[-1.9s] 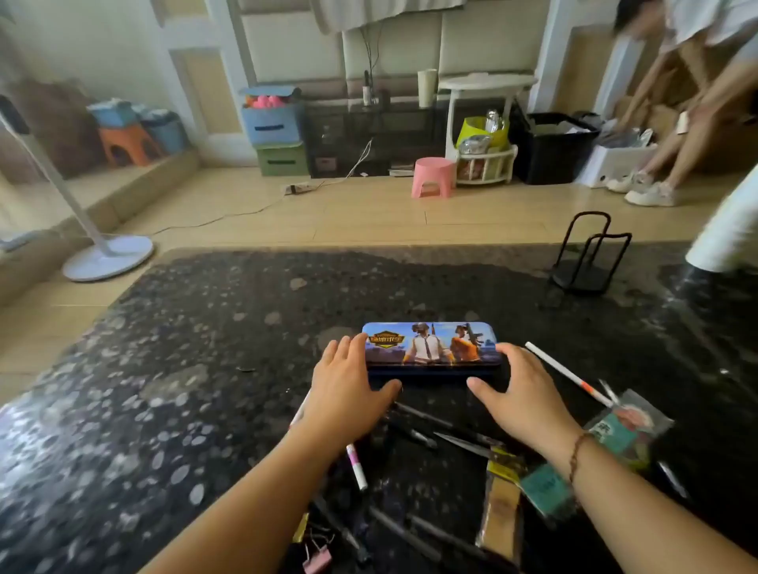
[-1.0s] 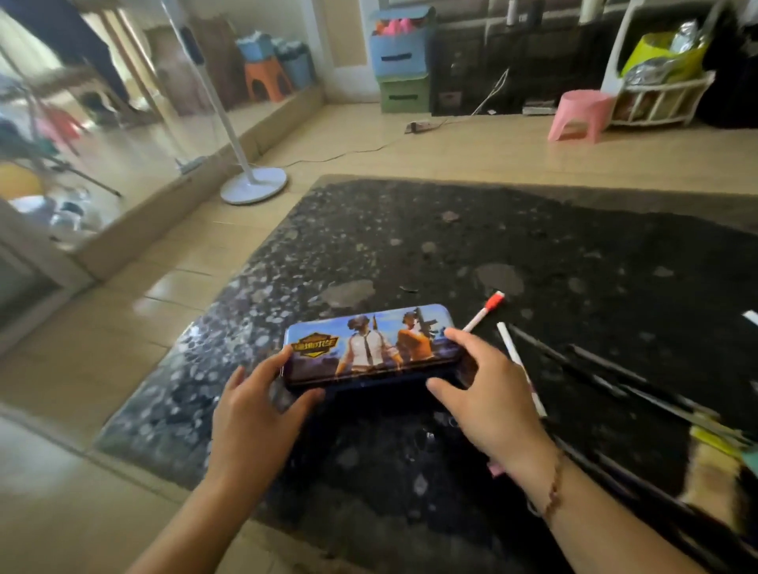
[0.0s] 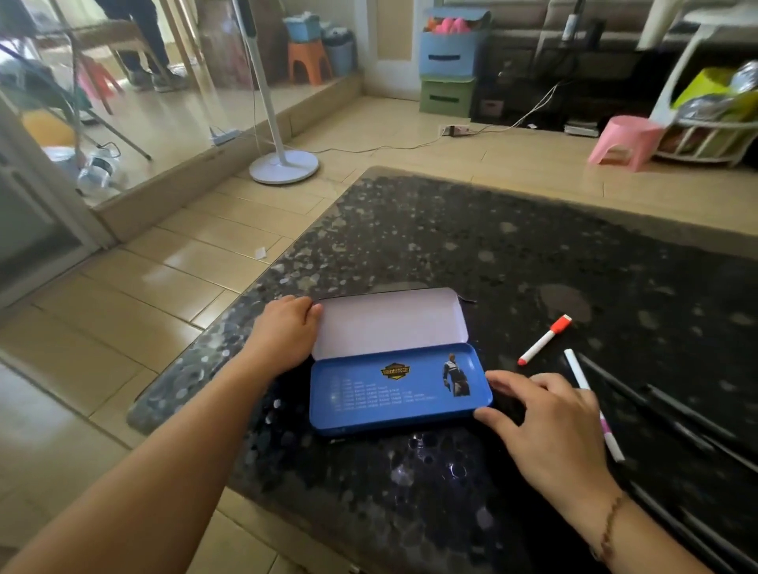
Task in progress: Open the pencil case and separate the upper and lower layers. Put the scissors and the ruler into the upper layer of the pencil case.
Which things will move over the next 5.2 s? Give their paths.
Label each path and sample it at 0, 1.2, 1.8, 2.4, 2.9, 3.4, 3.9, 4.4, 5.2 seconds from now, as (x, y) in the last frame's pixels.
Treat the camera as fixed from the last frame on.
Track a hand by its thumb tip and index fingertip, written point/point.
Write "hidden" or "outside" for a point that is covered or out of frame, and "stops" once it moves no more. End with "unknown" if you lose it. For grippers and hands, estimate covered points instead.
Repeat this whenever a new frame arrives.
blue tin pencil case: (393, 355) (392, 323) (392, 323) (401, 317) stops
blue printed tray: (399, 386) (394, 345) (404, 434) (411, 397) stops
green ruler in plastic sleeve: outside outside outside outside outside outside outside (685, 363) (685, 363)
black-handled scissors: (689, 465) (689, 465) (689, 465) (689, 465) (689, 465) (689, 465) (689, 465) (687, 462) (599, 411)
left hand: (317, 302)/(305, 326) (316, 337)/(301, 346) (314, 423)/(282, 440) (343, 365)/(339, 361) (553, 367)/(549, 359) outside outside (727, 447)/(728, 424) (651, 414)/(667, 386)
right hand: (473, 408)/(484, 366) (474, 331)/(484, 344) (490, 422)/(505, 435) (481, 362)/(478, 352) outside outside outside outside outside

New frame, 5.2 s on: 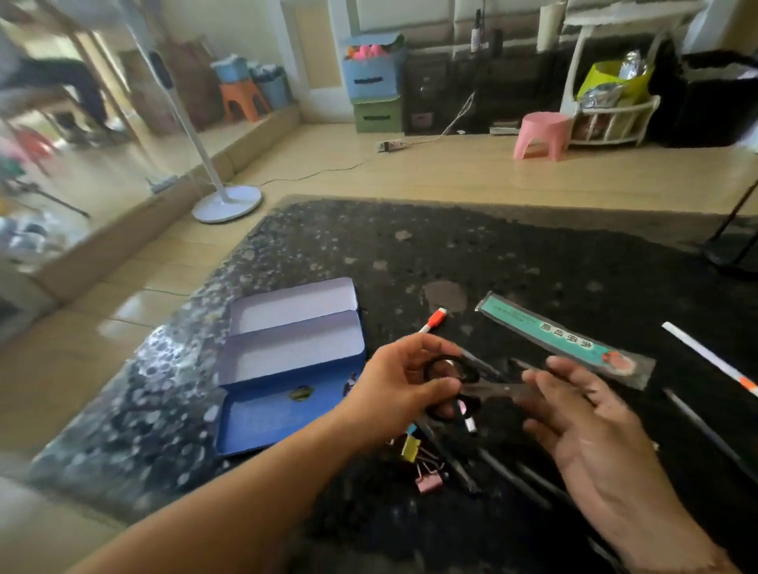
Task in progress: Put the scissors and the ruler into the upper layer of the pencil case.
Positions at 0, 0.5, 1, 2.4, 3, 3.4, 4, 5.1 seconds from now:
green ruler in plastic sleeve: (564, 340) (564, 340) (564, 340) (564, 340) (557, 341) (587, 346) (371, 327) (291, 338)
black-handled scissors: (474, 388) (303, 404) (293, 357) (261, 358) stops
left hand: (457, 384)/(461, 357) (243, 410)/(242, 385) (224, 377)/(223, 352) (446, 378)/(448, 361) (530, 344)/(516, 317) (531, 338)/(534, 315) (300, 324)/(300, 310) (235, 349)/(241, 342)
right hand: (543, 380)/(544, 352) (312, 408)/(308, 398) (300, 350)/(300, 357) (599, 391)/(596, 384) (622, 379)/(618, 368) (666, 364)/(703, 339) (429, 328)/(441, 313) (304, 362)/(324, 327)

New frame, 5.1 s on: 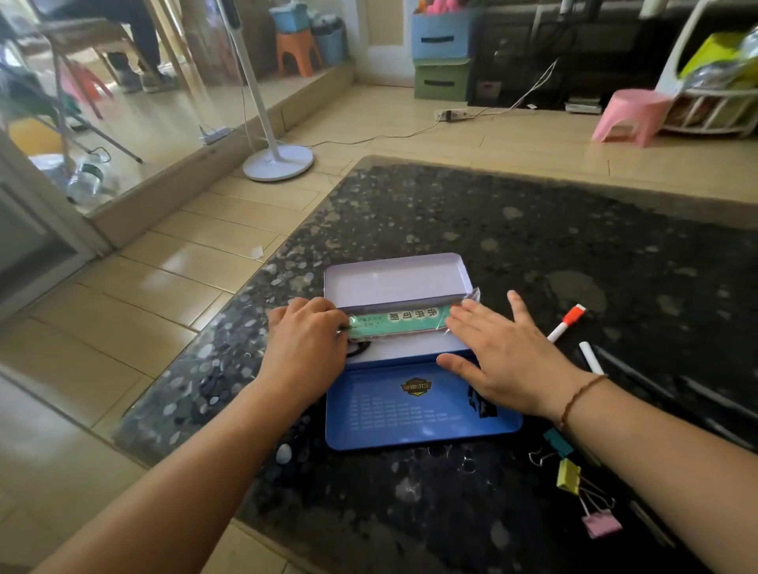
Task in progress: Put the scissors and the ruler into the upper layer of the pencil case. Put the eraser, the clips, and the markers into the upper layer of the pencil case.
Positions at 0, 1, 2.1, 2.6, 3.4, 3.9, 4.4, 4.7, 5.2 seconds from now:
green ruler in plastic sleeve: (403, 320) (418, 313) (412, 316) (409, 319) (423, 313) (427, 324) stops
black-handled scissors: (358, 347) (359, 350) (492, 249) (502, 277) (372, 330) (361, 340) (386, 341) stops
left hand: (343, 325)/(346, 317) (360, 325)/(354, 323) (358, 320)/(345, 304) (334, 322)/(338, 311) (322, 304)/(332, 306) (337, 317)/(333, 306) (486, 315)/(484, 291) (745, 429)/(738, 399) outside
right hand: (444, 355)/(443, 312) (373, 348)/(370, 346) (479, 243)/(499, 242) (490, 288)/(491, 264) (352, 337)/(357, 319) (357, 367)/(359, 338) (569, 421)/(558, 371) outside outside

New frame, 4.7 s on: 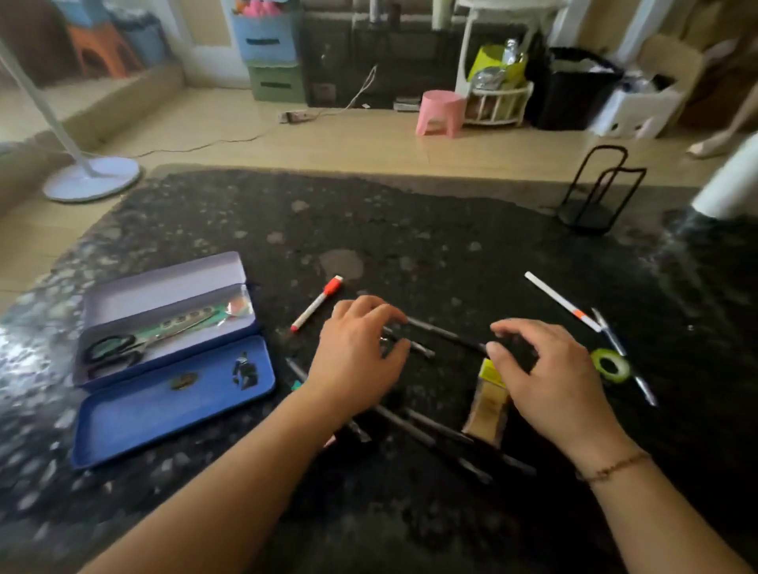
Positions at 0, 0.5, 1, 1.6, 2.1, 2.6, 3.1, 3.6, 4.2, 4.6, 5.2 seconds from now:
tan eraser pack with yellow label: (488, 405) (488, 405) (496, 404) (528, 409) (527, 413) (527, 405) (436, 356) (167, 317) (123, 342) (114, 328) (114, 328)
left hand: (405, 341)/(405, 321) (464, 345)/(466, 325) (507, 396)/(491, 387) (511, 421)/(522, 391) (456, 359)/(468, 338) (498, 387)/(494, 362) (420, 343)/(419, 320) (127, 336)/(137, 317) (141, 336)/(159, 334) (292, 400)/(307, 373) (297, 389)/(313, 368)
right hand: (492, 351)/(491, 330) (599, 362)/(600, 345) (564, 368)/(555, 360) (558, 371)/(553, 359) (542, 371)/(536, 360) (509, 422)/(517, 396) (423, 391)/(425, 340) (207, 325)/(195, 314) (159, 353)/(163, 345) (304, 374)/(310, 372) (288, 422)/(311, 403)

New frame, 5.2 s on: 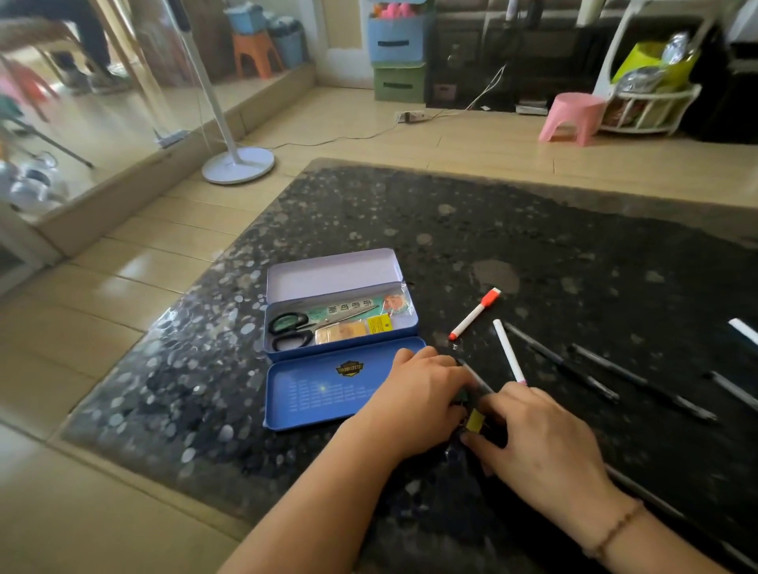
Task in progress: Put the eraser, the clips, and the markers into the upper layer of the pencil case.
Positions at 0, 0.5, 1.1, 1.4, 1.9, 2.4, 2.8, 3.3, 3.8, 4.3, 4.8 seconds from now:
yellow binder clip: (475, 421) (442, 288) (390, 319) hidden hidden hidden hidden (378, 323) (378, 323) (378, 323) hidden
teal binder clip: hidden hidden hidden hidden (388, 290) (402, 314) (406, 320) stops
white marker with pink band: (509, 353) (509, 353) (509, 353) (509, 353) (509, 353) (509, 353) (509, 353) (509, 353) (509, 353) (553, 343) (412, 301)
white marker with red cap: (474, 314) (474, 314) (474, 314) (474, 314) (474, 314) (474, 314) (474, 314) (474, 314) (501, 312) (518, 340) (518, 340)
left hand: (468, 403)/(483, 384) (433, 356)/(441, 340) (326, 295)/(329, 297) (345, 291)/(341, 297) (383, 284)/(386, 285) (366, 311)/(374, 298) (368, 306)/(376, 298) (510, 357)/(524, 345) (500, 339)/(501, 332) (542, 349)/(537, 347) (405, 304)/(409, 300)
right hand: (458, 435)/(478, 419) (437, 302)/(435, 277) (373, 323)/(365, 310) (377, 296)/(368, 288) (388, 288)/(384, 276) (387, 318)/(384, 311) (397, 307)/(390, 306) (699, 370)/(689, 356) outside (662, 408)/(651, 379) (437, 311)/(425, 294)

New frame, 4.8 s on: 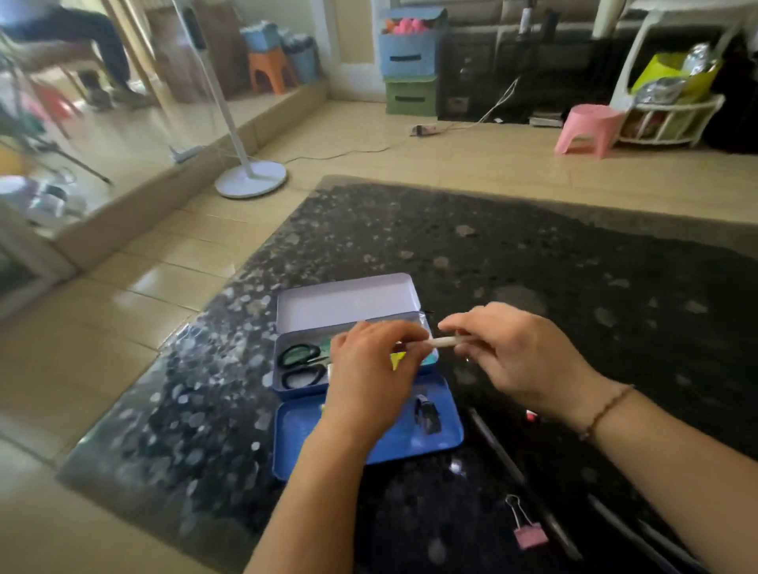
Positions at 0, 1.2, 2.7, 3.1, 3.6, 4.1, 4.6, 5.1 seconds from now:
white marker with pink band: (434, 343) (357, 344) stops
white marker with red cap: (531, 414) (531, 414) (367, 339) (366, 337) (353, 331) (337, 333) stops
left hand: (425, 342)/(429, 338) (365, 336)/(374, 326) (331, 338)/(343, 326) (322, 337)/(341, 324) (320, 339)/(328, 318) (308, 341)/(324, 320) (487, 410)/(511, 406) (682, 466)/(692, 445)
right hand: (459, 351)/(446, 331) (480, 338)/(472, 333) (395, 326)/(389, 325) (398, 320)/(382, 320) (380, 317)/(376, 315) (348, 316)/(360, 306) (570, 383)/(564, 379) outside

